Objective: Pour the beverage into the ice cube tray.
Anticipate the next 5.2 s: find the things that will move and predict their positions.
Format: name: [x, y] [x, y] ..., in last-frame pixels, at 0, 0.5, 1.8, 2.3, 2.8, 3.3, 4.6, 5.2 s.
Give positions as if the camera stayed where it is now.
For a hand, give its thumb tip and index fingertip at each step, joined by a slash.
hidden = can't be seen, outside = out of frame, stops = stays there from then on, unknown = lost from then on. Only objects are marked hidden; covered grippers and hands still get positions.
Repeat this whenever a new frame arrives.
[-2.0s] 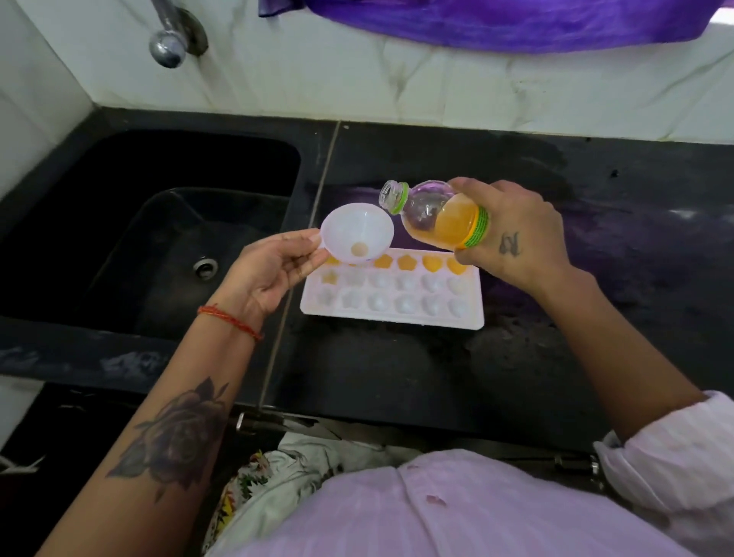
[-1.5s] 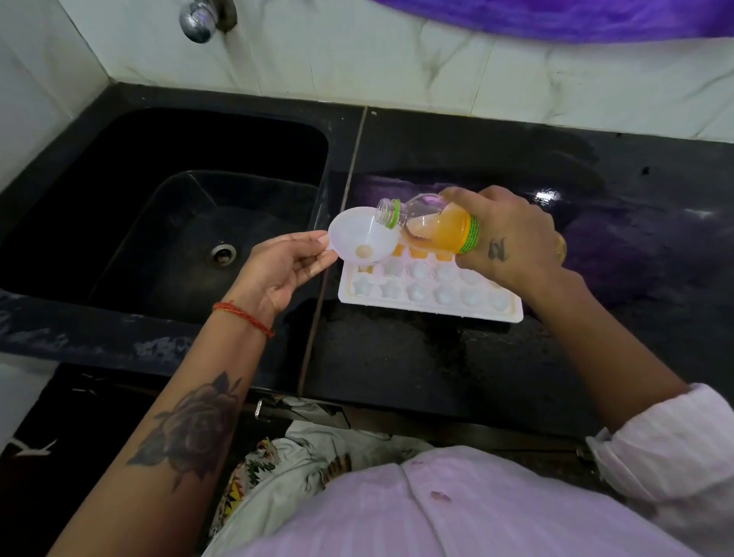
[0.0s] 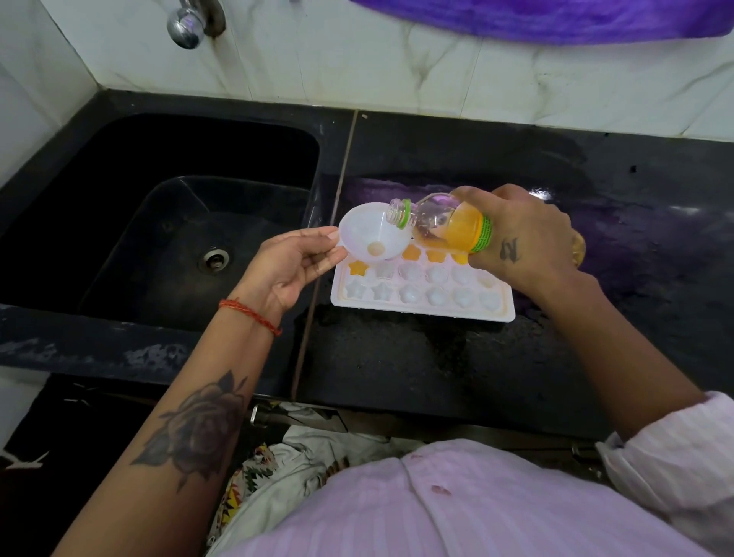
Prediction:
clear plastic bottle of orange drink: [482, 231] [504, 240] [536, 253] [537, 250] [537, 249] [540, 245] [570, 257] [604, 272]
small white plastic funnel: [374, 233] [388, 241] [415, 241] [415, 240] [416, 239] [424, 232] [452, 239] [479, 246]
left hand: [335, 242]/[338, 233] [349, 249]/[354, 241] [377, 248]/[381, 240] [377, 247]/[380, 239] [378, 246]/[381, 238] [384, 239]/[388, 231] [413, 242]/[417, 235] [439, 247]/[444, 239]
right hand: [468, 252]/[459, 190] [486, 248]/[469, 195] [515, 263]/[506, 206] [521, 260]/[507, 203] [520, 259]/[507, 203] [519, 266]/[517, 201] [549, 277]/[549, 208] [574, 277]/[578, 222]

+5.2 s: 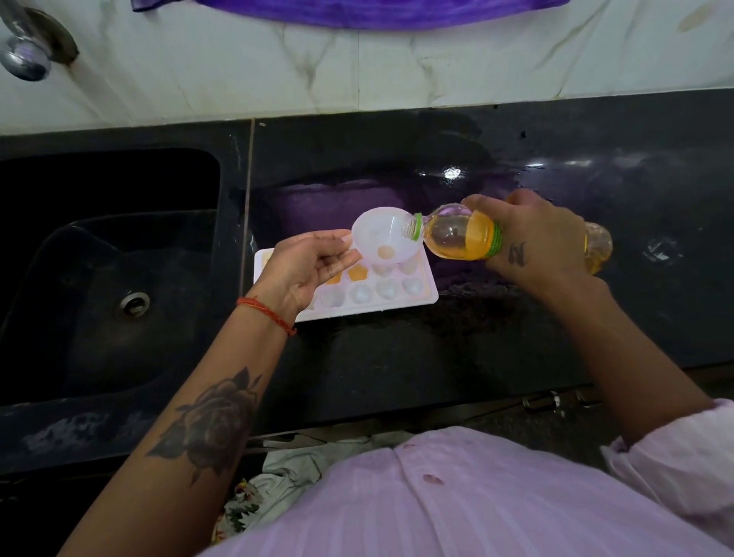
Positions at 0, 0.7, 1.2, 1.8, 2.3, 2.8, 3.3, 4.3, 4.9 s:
clear plastic bottle of orange drink: [501, 238] [497, 234] [521, 235] [535, 238] [524, 231] [438, 225] [352, 254] [377, 249] [393, 248]
small white plastic funnel: [385, 237] [384, 236] [408, 233] [414, 234] [409, 228] [327, 230] [252, 274] [263, 280] [271, 273]
left hand: [347, 245]/[350, 237] [346, 244]/[349, 236] [370, 240]/[372, 232] [377, 241]/[380, 233] [371, 238]/[374, 230] [286, 245]/[289, 236] [212, 294]/[216, 284] [225, 298]/[224, 289] [229, 289]/[230, 277]
right hand: [478, 248]/[470, 196] [477, 246]/[467, 189] [498, 251]/[493, 192] [506, 244]/[501, 193] [502, 248]/[494, 186] [421, 252]/[405, 183] [348, 275]/[312, 214] [370, 257]/[332, 211] [386, 277]/[362, 207]

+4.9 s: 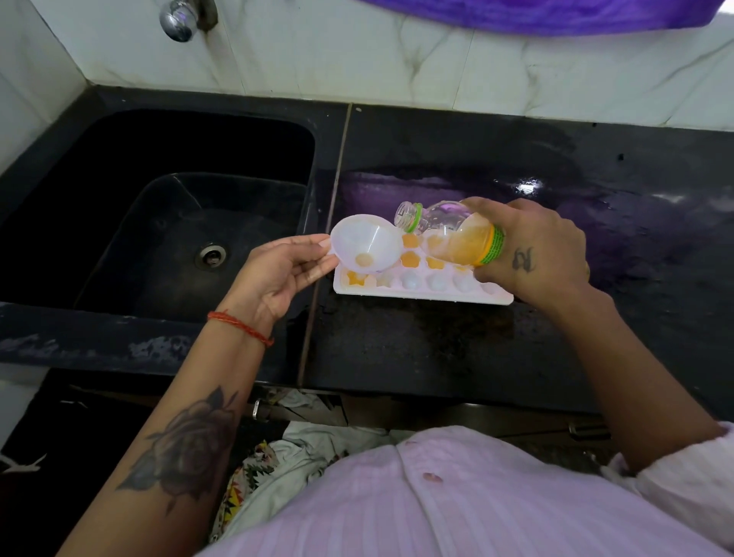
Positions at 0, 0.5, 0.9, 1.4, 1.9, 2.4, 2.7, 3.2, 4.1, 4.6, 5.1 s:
clear plastic bottle of orange drink: [489, 241] [498, 247] [508, 253] [509, 251] [507, 250] [528, 255] [542, 261] [536, 258] [578, 268] [575, 265] [613, 281]
small white plastic funnel: [366, 243] [382, 243] [387, 248] [386, 249] [386, 245] [412, 245] [417, 250] [416, 247] [451, 253] [456, 246] [481, 256]
left hand: [326, 251]/[330, 240] [341, 250]/[344, 241] [345, 255]/[350, 246] [345, 256]/[348, 247] [345, 253]/[349, 244] [373, 252]/[374, 244] [378, 255]/[380, 248] [377, 253]/[380, 246] [408, 257]/[413, 247] [412, 249]/[417, 241] [439, 256]/[445, 246]
right hand: [474, 268]/[466, 197] [485, 270]/[475, 200] [501, 258]/[475, 203] [499, 254]/[471, 201] [499, 258]/[476, 201] [509, 266]/[499, 205] [523, 261]/[509, 205] [512, 263]/[504, 204] [552, 271]/[544, 216] [550, 278]/[550, 213] [574, 282]/[578, 229]

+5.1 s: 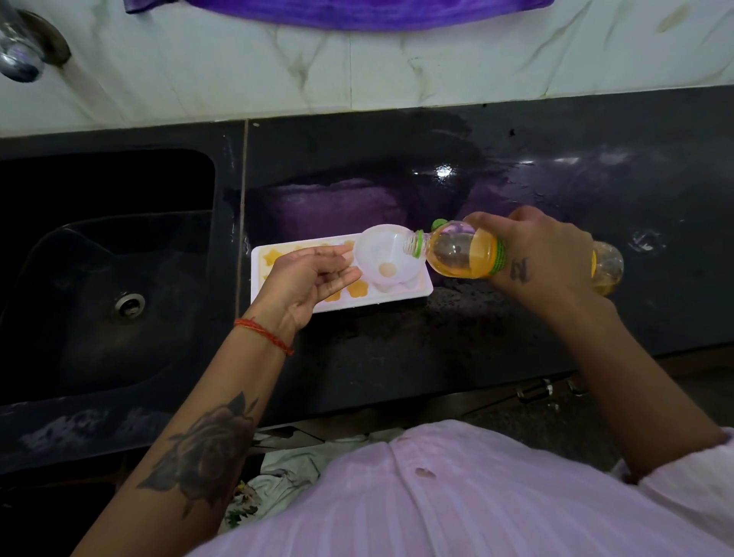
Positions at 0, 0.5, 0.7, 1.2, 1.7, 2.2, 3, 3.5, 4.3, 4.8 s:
clear plastic bottle of orange drink: [508, 255] [506, 253] [506, 250] [539, 255] [540, 253] [528, 243] [459, 115] [408, 145] stops
small white plastic funnel: [388, 255] [386, 254] [388, 248] [418, 249] [416, 251] [413, 245] [353, 171] [330, 175] [316, 193] [316, 193]
green bottle cap: [439, 224] [439, 224] [439, 224] [439, 224] [439, 224] [439, 224] [439, 224] [439, 224] [456, 161] [417, 62]
left hand: [348, 263]/[350, 253] [345, 263]/[347, 253] [346, 257]/[350, 248] [375, 256]/[379, 248] [375, 258]/[378, 249] [370, 252]/[377, 244] [315, 194]/[318, 186] [302, 199]/[301, 190] [431, 140]/[383, 75] [442, 136]/[410, 97]
right hand: [476, 263]/[469, 212] [473, 263]/[466, 211] [476, 264]/[472, 207] [507, 261]/[501, 210] [510, 261]/[498, 210] [501, 253]/[493, 199] [426, 145]/[448, 86] [380, 169]/[411, 119] [446, 175]/[440, 152] [414, 73]/[392, 58]

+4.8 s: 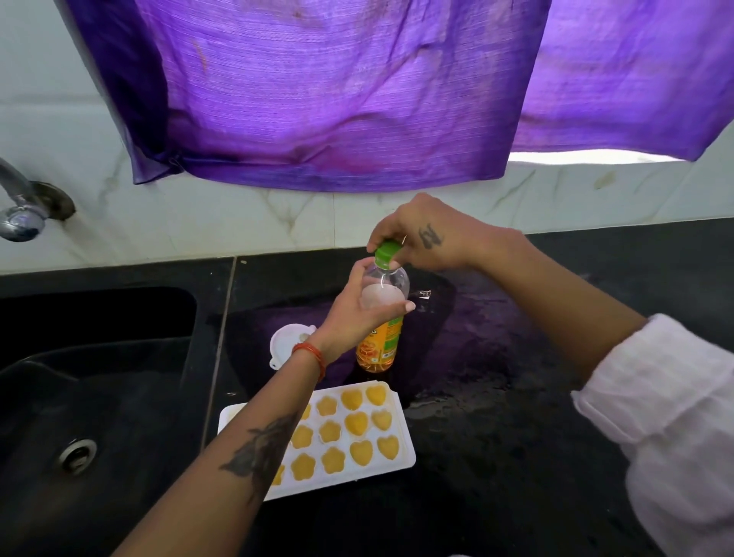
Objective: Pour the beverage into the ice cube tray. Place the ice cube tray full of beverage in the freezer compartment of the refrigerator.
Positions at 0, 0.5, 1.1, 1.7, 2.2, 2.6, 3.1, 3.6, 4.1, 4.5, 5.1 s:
clear plastic bottle of orange drink: [382, 315] [381, 315] [378, 316] [388, 317] [387, 320] [386, 318] [386, 312] [362, 250] [354, 219] stops
small white plastic funnel: [292, 346] [292, 346] [292, 346] [292, 346] [292, 346] [292, 346] [292, 346] [292, 346] [292, 346] [292, 328] [291, 265]
green bottle cap: [388, 253] [385, 251] [376, 246] [397, 251] [397, 257] [393, 251] [394, 256] [361, 193] [356, 167] stops
left hand: [415, 308]/[384, 264] [412, 306]/[383, 261] [412, 300]/[378, 259] [418, 316]/[384, 260] [414, 323]/[386, 265] [411, 317]/[378, 259] [367, 348]/[369, 302] [286, 296]/[270, 326] [325, 335]/[302, 340] [314, 314]/[308, 315] [295, 251]/[288, 245]
right hand: [386, 257]/[366, 244] [374, 251]/[373, 243] [364, 251]/[377, 234] [373, 248]/[395, 240] [376, 258]/[382, 244] [374, 249]/[389, 232] [359, 342]/[395, 311] [349, 276]/[372, 249] [342, 242]/[363, 223] [359, 315]/[361, 299] [378, 387]/[367, 379]

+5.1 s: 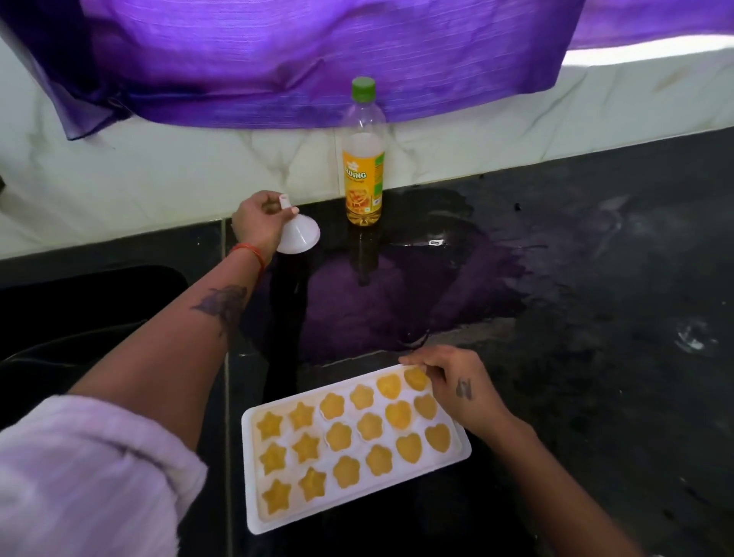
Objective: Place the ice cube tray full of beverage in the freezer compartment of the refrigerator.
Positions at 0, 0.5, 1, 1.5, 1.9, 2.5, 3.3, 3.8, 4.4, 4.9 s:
small white plastic funnel: [295, 231] [297, 228] [296, 258] hidden hidden hidden hidden hidden hidden hidden
left hand: [297, 210]/[286, 203] [301, 214]/[281, 192] [184, 447]/[151, 422] outside outside unknown
right hand: [417, 368]/[402, 360] [420, 367]/[402, 360] [381, 365]/[368, 348] outside outside unknown

